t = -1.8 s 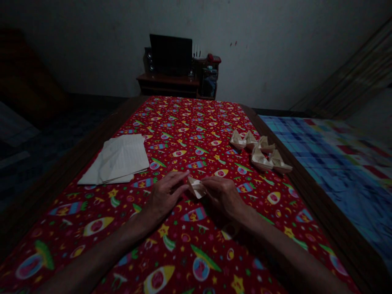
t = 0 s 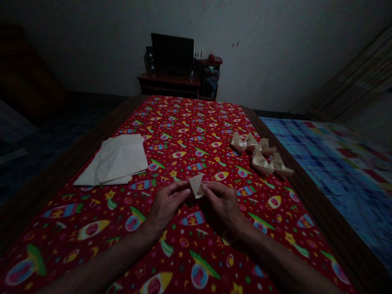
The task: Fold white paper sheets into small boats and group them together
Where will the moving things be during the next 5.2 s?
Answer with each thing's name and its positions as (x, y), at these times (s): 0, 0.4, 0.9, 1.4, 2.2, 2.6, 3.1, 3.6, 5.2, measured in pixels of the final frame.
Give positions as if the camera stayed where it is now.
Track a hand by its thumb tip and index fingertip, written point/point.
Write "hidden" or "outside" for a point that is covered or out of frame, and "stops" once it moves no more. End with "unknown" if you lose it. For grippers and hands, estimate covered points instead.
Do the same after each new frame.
small folded white paper boat: (197, 185) (198, 188) (212, 174) (210, 174) (210, 175) (211, 175) (208, 179) (207, 178) (237, 135)
left hand: (193, 190)/(191, 184) (193, 192)/(192, 187) (203, 176)/(205, 173) (201, 178)/(203, 174) (203, 182)/(206, 176) (204, 183)/(207, 176) (205, 186)/(205, 186) (206, 184)/(207, 184) (202, 184)/(210, 184)
right hand: (204, 188)/(198, 187) (204, 190)/(199, 191) (212, 175)/(208, 182) (211, 177)/(212, 187) (211, 178)/(206, 184) (213, 179)/(207, 185) (211, 185)/(202, 184) (213, 184)/(206, 180) (241, 135)/(244, 139)

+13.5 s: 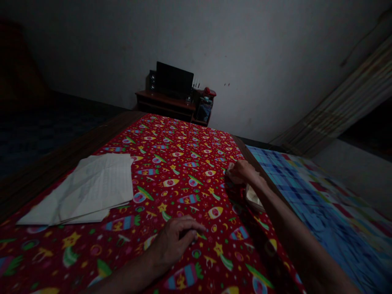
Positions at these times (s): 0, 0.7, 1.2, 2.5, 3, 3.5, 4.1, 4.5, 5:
right hand: (233, 170)/(235, 170) (247, 177)/(245, 177) (245, 181)/(245, 180) unknown

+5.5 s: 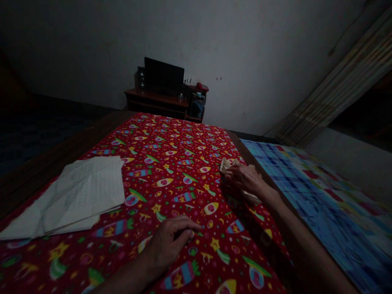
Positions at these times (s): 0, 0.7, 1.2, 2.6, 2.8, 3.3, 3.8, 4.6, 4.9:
left hand: (192, 230)/(202, 232) (193, 230)/(202, 232) (193, 229)/(202, 232) (192, 230)/(202, 231) (192, 230)/(202, 232) (192, 230)/(202, 232) (217, 188)/(223, 189) (236, 178)/(234, 177) (236, 176)/(233, 177)
right hand: (232, 177)/(229, 174) (229, 166)/(229, 168) (228, 166)/(229, 166) (232, 163)/(235, 166) (236, 160)/(238, 165) (247, 183)/(246, 187) (246, 175)/(242, 173) (250, 175)/(248, 173) (249, 173)/(248, 174)

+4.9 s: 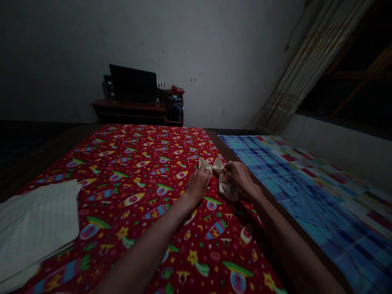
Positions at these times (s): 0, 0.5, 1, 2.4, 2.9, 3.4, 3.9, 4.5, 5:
small folded white paper boat: (205, 166) (205, 166) (209, 172) (206, 171) stops
white paper sheet: (40, 220) (40, 220) (40, 220) (40, 220) (75, 227) (113, 234) (152, 241) (159, 257) (159, 272)
left hand: (212, 176)/(211, 177) (212, 177)/(213, 175) (209, 167)/(209, 161) unknown
right hand: (225, 169)/(225, 170) (225, 169)/(225, 171) (227, 176)/(228, 182) (178, 276)/(180, 279) (176, 276)/(179, 278) (175, 274)/(175, 270) (180, 268)/(170, 266) (187, 291)/(180, 289) (192, 288)/(179, 290)

